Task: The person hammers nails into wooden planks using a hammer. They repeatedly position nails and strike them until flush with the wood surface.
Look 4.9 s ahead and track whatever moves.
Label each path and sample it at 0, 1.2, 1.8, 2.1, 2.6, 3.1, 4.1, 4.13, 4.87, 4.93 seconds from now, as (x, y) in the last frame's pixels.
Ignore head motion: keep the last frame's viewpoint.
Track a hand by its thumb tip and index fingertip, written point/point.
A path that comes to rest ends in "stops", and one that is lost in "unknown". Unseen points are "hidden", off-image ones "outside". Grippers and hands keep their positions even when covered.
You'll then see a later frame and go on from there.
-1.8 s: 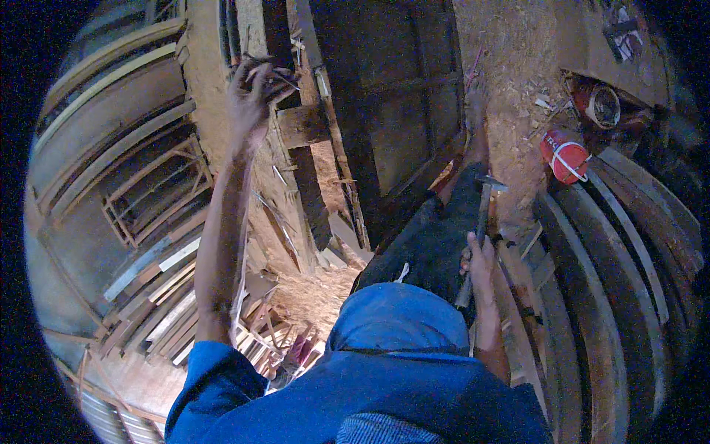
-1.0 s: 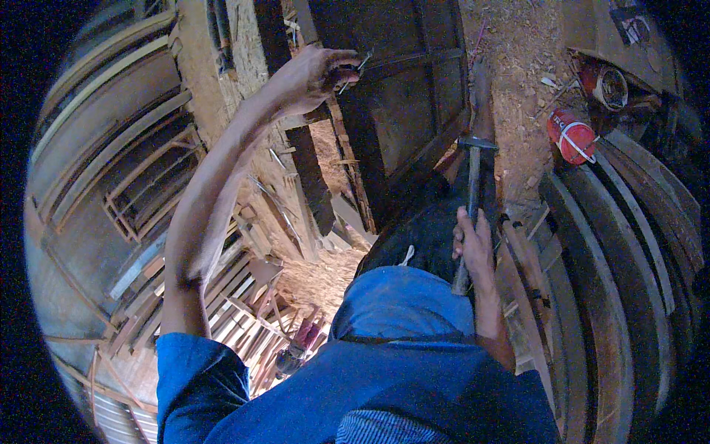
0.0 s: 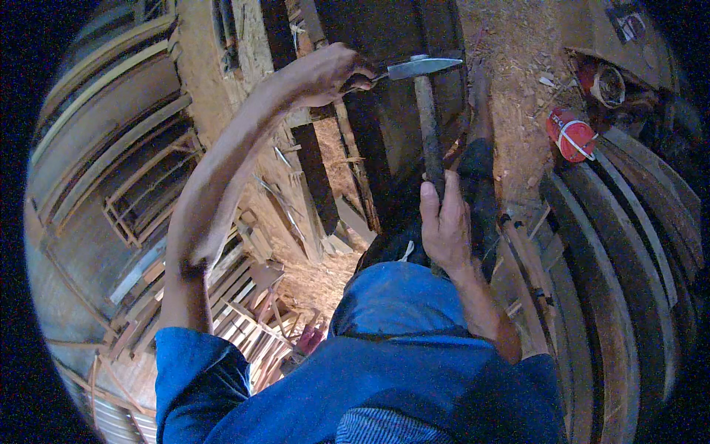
hammer with steel head and dark handle: (428, 131) (458, 143) (448, 144) (429, 154) (481, 173) (473, 166) (427, 125) (434, 123) (486, 172) (487, 170)
long steel nail: (374, 80) (382, 84) (376, 90) (365, 76) (345, 52) (354, 54) (369, 70) (367, 71) hidden hidden
left hand: (364, 84)/(371, 79) (374, 92)/(378, 86) (363, 93)/(364, 88) (349, 85)/(355, 80) (335, 56)/(342, 48) (346, 63)/(353, 51) (353, 71)/(355, 70) (354, 70)/(355, 69) (400, 85)/(393, 85) (410, 86)/(398, 88)
right hand: (433, 186)/(437, 174) (448, 183)/(440, 181) (424, 187)/(426, 185) (426, 194)/(425, 193) (469, 203)/(463, 204) (464, 199)/(455, 201) (415, 170)/(427, 158) (417, 169)/(429, 156) (474, 200)/(472, 202) (478, 203)/(473, 205)

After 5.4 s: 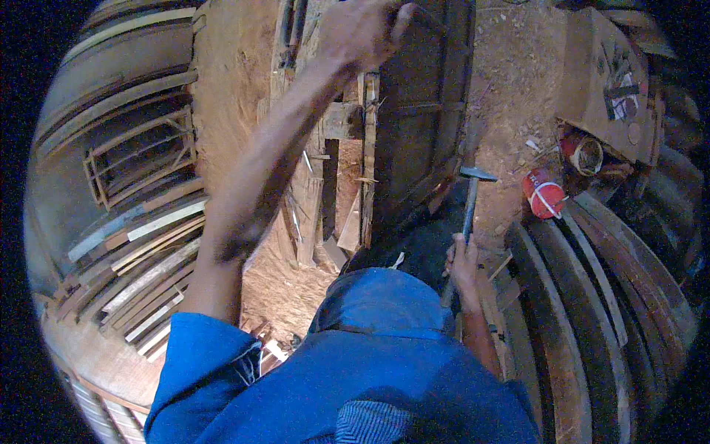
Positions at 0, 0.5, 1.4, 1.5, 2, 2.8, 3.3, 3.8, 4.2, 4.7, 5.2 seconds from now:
hammer with steel head and dark handle: (469, 214) (475, 211) (485, 164) (458, 138) (412, 85) (325, 249) (331, 233) (332, 224) (314, 226) (333, 224) (335, 239)
long steel nail: hidden hidden (375, 246) (364, 228) (366, 211) (370, 184) (368, 177) stops
left hand: (408, 37)/(391, 34) (370, 100)/(365, 96) (349, 236)/(354, 226) (355, 234)/(356, 224) (368, 211)/(373, 210) (364, 185)/(373, 183) (365, 178)/(371, 176) (366, 178)/(372, 176) (360, 169)/(359, 171) (368, 179)/(376, 174) (367, 177)/(374, 174)
right hand: (458, 234)/(455, 239) (465, 231)/(461, 237) (488, 190)/(492, 203) (471, 170)/(483, 182) (448, 95)/(468, 98) (311, 241)/(305, 236) (312, 229)/(308, 223) (311, 222)/(304, 212) (298, 224)/(292, 214) (312, 222)/(306, 211) (316, 234)/(310, 226)

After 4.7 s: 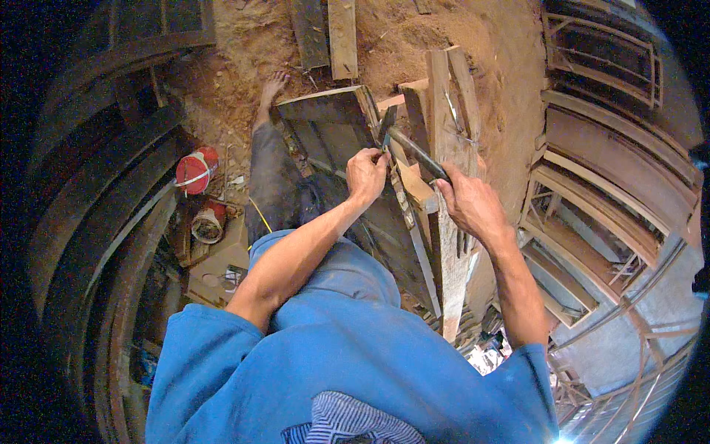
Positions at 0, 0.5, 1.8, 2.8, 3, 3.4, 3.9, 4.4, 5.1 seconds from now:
hammer with steel head and dark handle: (419, 155) (413, 136) (462, 155) (469, 179) (467, 174) (463, 170) (463, 175) (465, 180) (470, 176)
long steel nail: (383, 153) (384, 152) (386, 153) hidden hidden hidden (375, 167) (377, 155) (380, 138)
left hand: (386, 156)/(379, 155) (388, 155)/(380, 151) (387, 157)/(382, 152) (401, 188)/(405, 185) (391, 159)/(386, 149) (385, 173)/(380, 160) (379, 174)/(381, 159) (386, 160)/(371, 144) (386, 142)/(380, 133)
right hand: (444, 180)/(447, 168) (439, 169)/(443, 155) (470, 196)/(477, 179) (446, 183)/(450, 191) (444, 182)/(449, 190) (442, 180)/(448, 188) (443, 182)/(448, 191) (443, 186)/(452, 195) (448, 182)/(454, 190)

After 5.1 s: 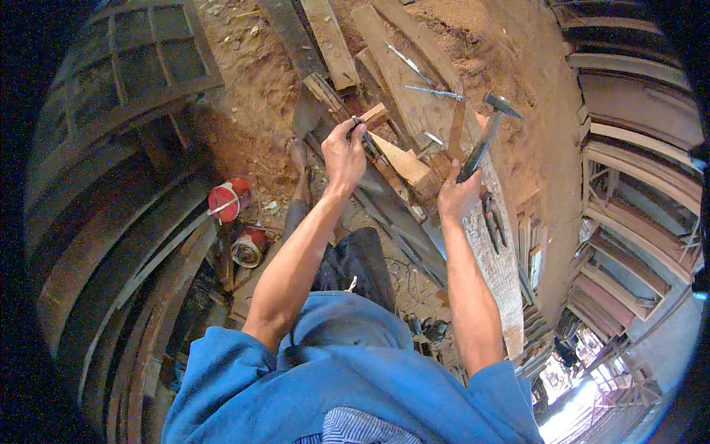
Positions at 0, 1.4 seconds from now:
hammer with steel head and dark handle: (481, 145) (367, 113)
long steel nail: (355, 123) (363, 136)
left hand: (360, 125)/(355, 119) (369, 137)/(361, 135)
right hand: (454, 158)/(470, 168) (398, 133)/(397, 112)

